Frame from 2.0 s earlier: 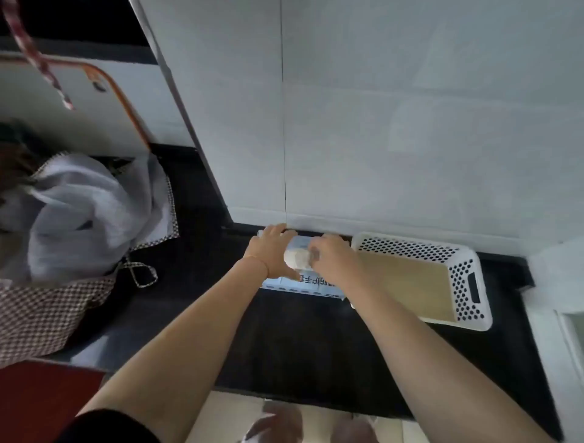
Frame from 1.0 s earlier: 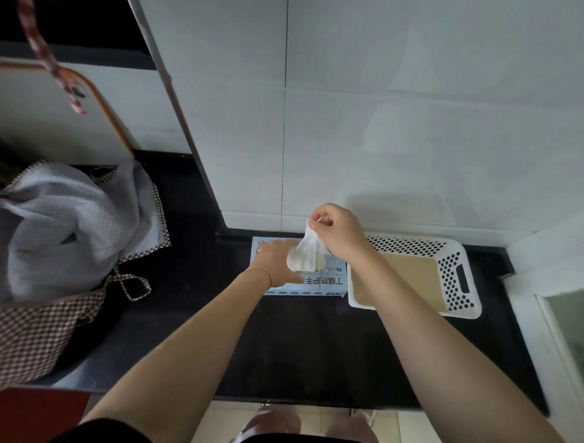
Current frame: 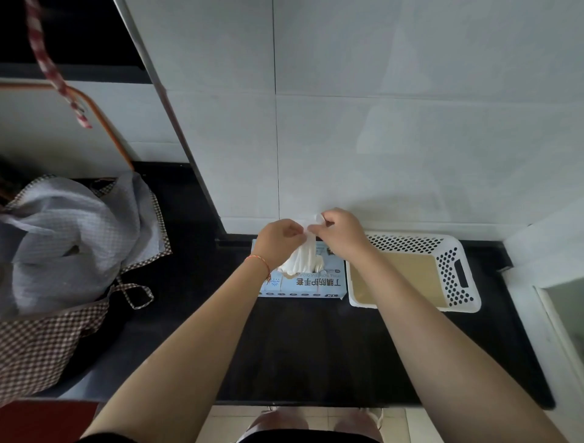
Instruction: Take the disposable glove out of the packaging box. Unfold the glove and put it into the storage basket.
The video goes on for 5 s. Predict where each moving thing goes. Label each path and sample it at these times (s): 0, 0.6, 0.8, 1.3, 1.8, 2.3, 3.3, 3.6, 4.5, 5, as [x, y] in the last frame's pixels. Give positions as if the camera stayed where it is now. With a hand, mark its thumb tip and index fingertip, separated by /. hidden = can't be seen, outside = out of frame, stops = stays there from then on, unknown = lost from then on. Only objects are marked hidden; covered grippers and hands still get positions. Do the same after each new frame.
white disposable glove: [305, 250] [302, 209] [312, 220] [381, 225] [385, 247] [414, 272] [417, 275] [412, 277] [412, 272] [412, 272]
left hand: [302, 236]/[301, 232] [295, 260]/[290, 234] [279, 228]/[285, 209] [356, 228]/[343, 229] [345, 222]/[346, 230] [381, 245]/[384, 245] [384, 271]/[383, 263] [395, 295]/[382, 263] [289, 258]/[288, 249] [290, 247]/[286, 251]
right hand: [308, 225]/[324, 234] [312, 177]/[337, 188] [316, 198]/[336, 208] [389, 179]/[399, 195] [409, 230]/[409, 234] [431, 259]/[424, 259] [439, 266]/[428, 250] [434, 272]/[427, 265] [312, 261]/[314, 255] [317, 254]/[309, 249]

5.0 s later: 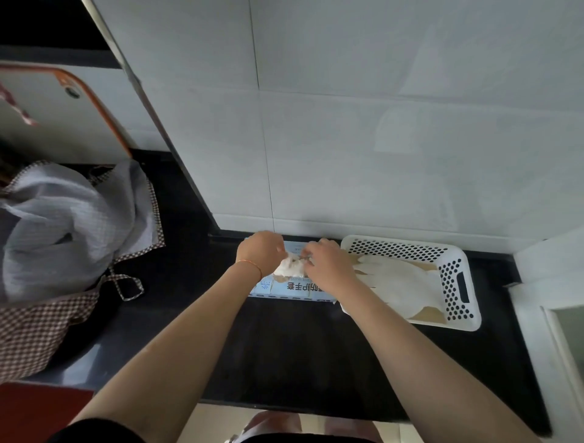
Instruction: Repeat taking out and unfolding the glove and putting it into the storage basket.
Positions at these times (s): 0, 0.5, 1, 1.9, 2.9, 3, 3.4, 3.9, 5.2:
white disposable glove: [292, 266] [277, 265] [284, 262] [291, 257] [297, 247] [298, 246] [298, 243] [298, 258] [287, 221]
left hand: [282, 249]/[278, 252] [286, 280]/[275, 234] [286, 281]/[273, 233] [285, 283]/[269, 233] [303, 259]/[295, 242] [299, 257]/[294, 256] [297, 263]/[292, 261] [300, 236]/[296, 235] [283, 287]/[268, 246]
right hand: [309, 258]/[302, 251] [287, 254]/[282, 254] [293, 258]/[294, 257] [301, 226]/[296, 230] [306, 229]/[318, 238] [304, 226]/[314, 236] [307, 210]/[305, 218] [301, 215]/[311, 232] [313, 169]/[307, 173]

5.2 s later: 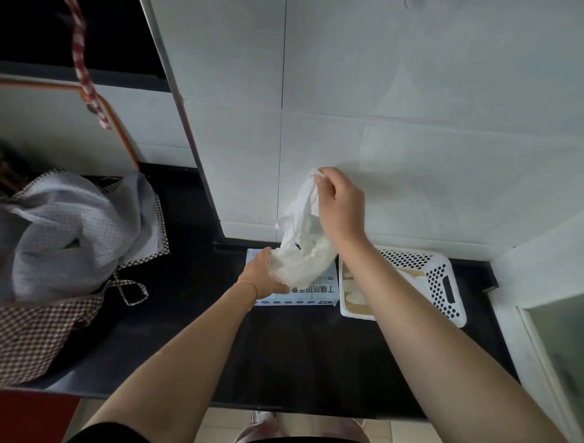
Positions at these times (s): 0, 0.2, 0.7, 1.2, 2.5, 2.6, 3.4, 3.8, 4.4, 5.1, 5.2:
white disposable glove: [300, 219] [310, 231] [355, 251] [452, 258] [446, 279] [444, 280] [442, 295] stops
white disposable glove: hidden hidden hidden hidden [306, 287] [306, 287] [325, 278] [320, 271] [343, 251] [364, 235] [366, 238]
left hand: [287, 289]/[271, 252] [260, 254]/[266, 230] [336, 227]/[330, 225] [382, 253]/[376, 261] [387, 306]/[378, 277] [385, 307]/[376, 276] [337, 269]/[323, 261] [311, 256]/[308, 249] [353, 226]/[352, 223] [355, 223]/[359, 226] [353, 234]/[350, 235]
right hand: [321, 177]/[315, 181] [320, 196]/[328, 209] [360, 191]/[358, 206] [440, 223]/[445, 241] [433, 284]/[423, 263] [430, 288]/[418, 269] [341, 266]/[352, 273] [347, 241]/[349, 250] [363, 212]/[376, 215] [390, 244]/[393, 243] [398, 236]/[404, 240]

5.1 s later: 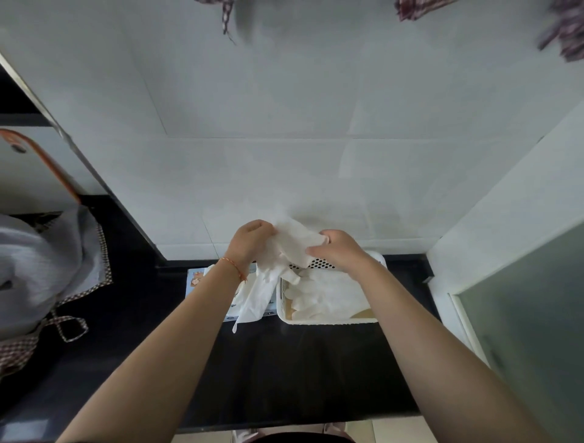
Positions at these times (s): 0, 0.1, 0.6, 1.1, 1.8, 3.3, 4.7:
white disposable glove: [289, 243] [294, 245] [312, 249] [318, 249] [320, 295] [343, 287] [340, 288]
left hand: [273, 232]/[276, 235] [275, 243]/[273, 244] [309, 236]/[308, 229] [312, 251]/[304, 257] [316, 273]/[311, 271] [319, 283]/[316, 277] [324, 314]/[322, 269]
right hand: [308, 250]/[312, 248] [315, 240]/[324, 243] [304, 226]/[317, 231] [335, 207]/[338, 217] [353, 276]/[347, 277] [363, 285]/[361, 278] [345, 315]/[345, 269]

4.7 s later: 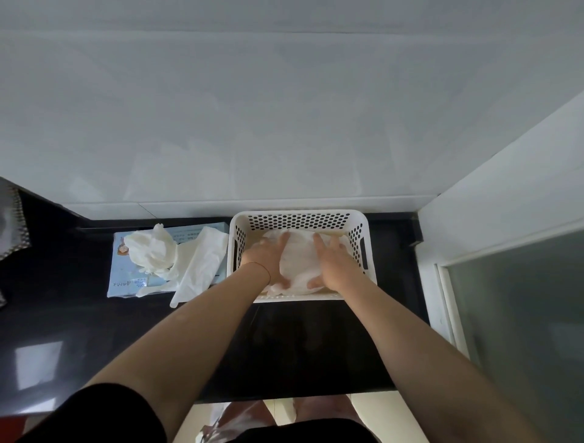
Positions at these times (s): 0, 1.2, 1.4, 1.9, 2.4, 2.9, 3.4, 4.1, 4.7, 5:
white disposable glove: [299, 261] [166, 336] [166, 336] [166, 336] [166, 336] [166, 336] [166, 336] hidden hidden hidden
white disposable glove: [198, 264] [172, 242] [185, 237] [226, 248] [220, 257] [218, 220] [213, 232] [298, 261] stops
left hand: [285, 284]/[287, 230] [181, 224]/[185, 216] [187, 212]/[181, 213] [216, 256]/[215, 223] [229, 238]/[242, 214] [224, 229]/[193, 229] [194, 212]/[209, 212] [282, 239]/[281, 235] [283, 257]/[286, 233] [280, 278]/[282, 236]
right hand: [309, 285]/[315, 231] [175, 207]/[181, 204] [181, 202]/[202, 204] [241, 219]/[245, 215] [208, 218]/[200, 207] [242, 176]/[242, 173] [276, 197]/[270, 201] [338, 246]/[332, 245] [333, 250]/[323, 243] [337, 260]/[331, 249]

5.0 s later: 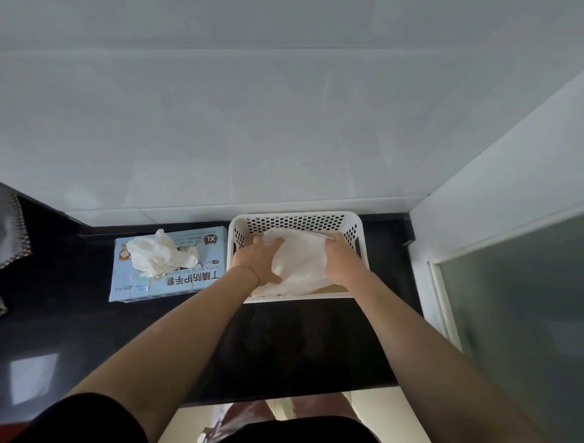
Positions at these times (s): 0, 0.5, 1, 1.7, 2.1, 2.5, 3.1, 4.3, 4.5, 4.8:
white disposable glove: [299, 261] [296, 263] [281, 275] stops
white disposable glove: [155, 254] [155, 254] [188, 251] [165, 243] [140, 225] [141, 220] [199, 209] [260, 217] [253, 233] [244, 226]
left hand: [279, 279]/[280, 238] [283, 277]/[282, 238] [166, 239]/[166, 227] [151, 245]/[151, 230] [111, 203]/[118, 207] [107, 181]/[103, 192] [179, 206]/[166, 205] [243, 209]/[248, 218] [235, 221]/[233, 235] [212, 226]/[196, 237]
right hand: [333, 260]/[328, 250] [327, 249]/[324, 232] [190, 250]/[186, 245] [150, 214]/[149, 221] [148, 186]/[153, 205] [161, 168]/[185, 170] [190, 251]/[192, 200] [270, 168]/[267, 176] [268, 160]/[269, 173] [262, 182]/[265, 194]

